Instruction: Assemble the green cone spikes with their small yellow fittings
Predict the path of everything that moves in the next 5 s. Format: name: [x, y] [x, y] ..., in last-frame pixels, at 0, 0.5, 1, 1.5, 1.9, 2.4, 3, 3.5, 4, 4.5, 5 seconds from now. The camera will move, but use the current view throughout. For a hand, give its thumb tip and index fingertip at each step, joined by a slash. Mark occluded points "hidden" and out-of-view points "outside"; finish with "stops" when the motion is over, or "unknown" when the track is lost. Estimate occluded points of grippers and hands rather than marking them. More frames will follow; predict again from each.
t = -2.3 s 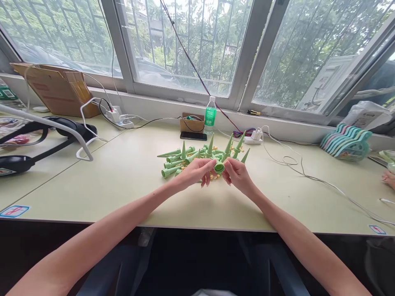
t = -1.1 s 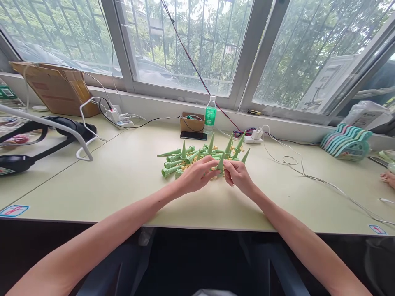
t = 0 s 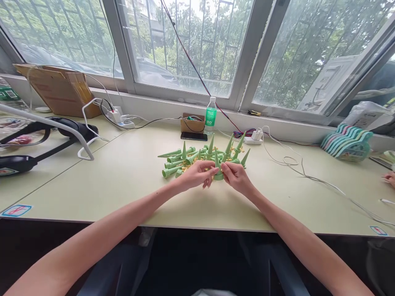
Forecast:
right hand: [222, 165]/[230, 177] [221, 164]/[229, 177] [220, 166]/[229, 179] [216, 171]/[229, 178] [213, 176]/[226, 181] [213, 176]/[226, 181] [212, 177]/[225, 180] [211, 178]/[223, 182] [211, 178]/[222, 182] [211, 179]/[222, 182] [214, 171]/[226, 177]

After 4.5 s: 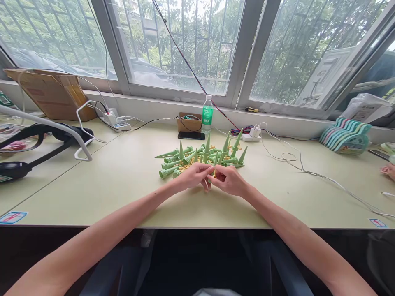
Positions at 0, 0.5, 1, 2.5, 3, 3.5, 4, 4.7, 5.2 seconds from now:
green cone spike: [214, 167] [212, 159] [209, 155] [208, 170] [207, 180] stops
left hand: [218, 169]/[215, 180] [218, 164]/[210, 172] [212, 162]/[208, 159] [212, 175]/[210, 170] [217, 168]/[210, 165] [217, 169]/[213, 170] [216, 169]/[216, 169] stops
right hand: [210, 178]/[220, 181] [212, 170]/[225, 175] [219, 169]/[219, 171] [217, 175]/[218, 178] [216, 168]/[217, 170] [218, 166]/[218, 167] stops

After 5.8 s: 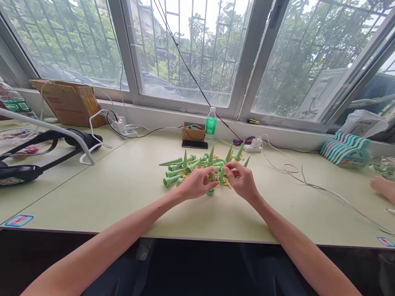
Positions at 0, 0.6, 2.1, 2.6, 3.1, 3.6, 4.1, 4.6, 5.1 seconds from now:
green cone spike: [210, 187] [212, 179] [208, 169] [209, 170] [210, 170] stops
small yellow fitting: [225, 168] [223, 167] [218, 173] stops
left hand: [219, 183]/[219, 177] [217, 181]/[218, 178] [215, 170]/[214, 169] [215, 171]/[215, 170] [216, 172]/[215, 172] stops
right hand: [225, 169]/[225, 170] [225, 169]/[225, 170] [221, 175]/[219, 174] [219, 176]/[217, 175] [219, 175]/[220, 183] [217, 179]/[217, 179] [217, 178]/[219, 183] [217, 179]/[218, 181] [217, 179]/[219, 185]

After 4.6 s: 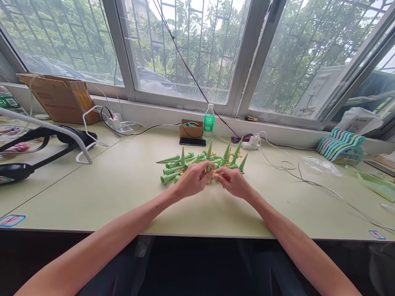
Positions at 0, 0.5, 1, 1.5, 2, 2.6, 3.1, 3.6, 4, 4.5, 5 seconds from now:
right hand: [215, 177]/[216, 178] [215, 177]/[217, 183] [214, 178]/[214, 177] [215, 178]/[215, 182] [214, 179]/[214, 177] [215, 176]/[215, 181] [215, 179]/[215, 179] [215, 177]/[216, 181] [215, 179]/[216, 180] [216, 176]/[224, 186] [215, 178]/[218, 183]

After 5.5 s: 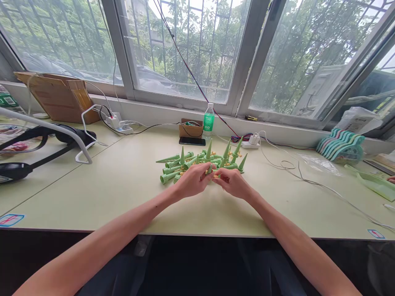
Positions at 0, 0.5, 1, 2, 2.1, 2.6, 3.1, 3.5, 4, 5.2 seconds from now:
green cone spike: [209, 171] [209, 172] [210, 172] [208, 174] [208, 173] [210, 173] [213, 174] [216, 172] [256, 154] [241, 162]
left hand: [213, 174]/[214, 174] [214, 175]/[215, 175] [213, 175]/[215, 175] [211, 176]/[213, 176] [211, 176]/[213, 175] [214, 176]/[215, 176] [214, 177]/[222, 172] [215, 176]/[220, 169] [215, 177]/[216, 179] [217, 182]/[215, 186]
right hand: [214, 179]/[217, 182] [214, 179]/[220, 185] [215, 177]/[223, 186] [214, 177]/[217, 184] [214, 177]/[218, 184] [211, 182]/[217, 186] [213, 184]/[221, 186] [219, 177]/[229, 183] [257, 149]/[258, 156] [240, 154]/[241, 158]

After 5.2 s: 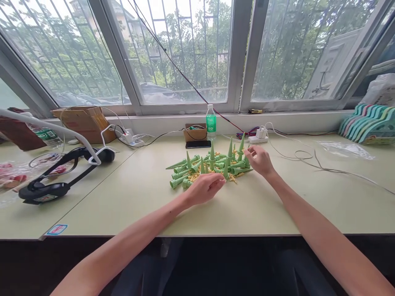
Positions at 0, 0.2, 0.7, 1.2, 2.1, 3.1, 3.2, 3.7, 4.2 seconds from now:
green cone spike: [202, 167] [202, 167] [202, 167] [202, 167] hidden [206, 174] [205, 171] [219, 144] [256, 148]
green cone spike: hidden hidden hidden hidden hidden [227, 169] [230, 166] [256, 157] [258, 164]
left hand: [223, 182]/[223, 186] [224, 182]/[224, 186] [224, 183]/[224, 187] [225, 184]/[223, 189] [216, 174]/[210, 185] [209, 164]/[203, 171] [208, 163]/[201, 170] [228, 144]/[220, 149] [262, 153]/[254, 153]
right hand: [245, 150]/[247, 154] [243, 152]/[246, 156] [244, 152]/[252, 162] [253, 144]/[255, 155] [219, 172]/[226, 178] [225, 161]/[233, 167] [227, 159]/[235, 165] [257, 149]/[261, 154] [259, 155]/[262, 159]

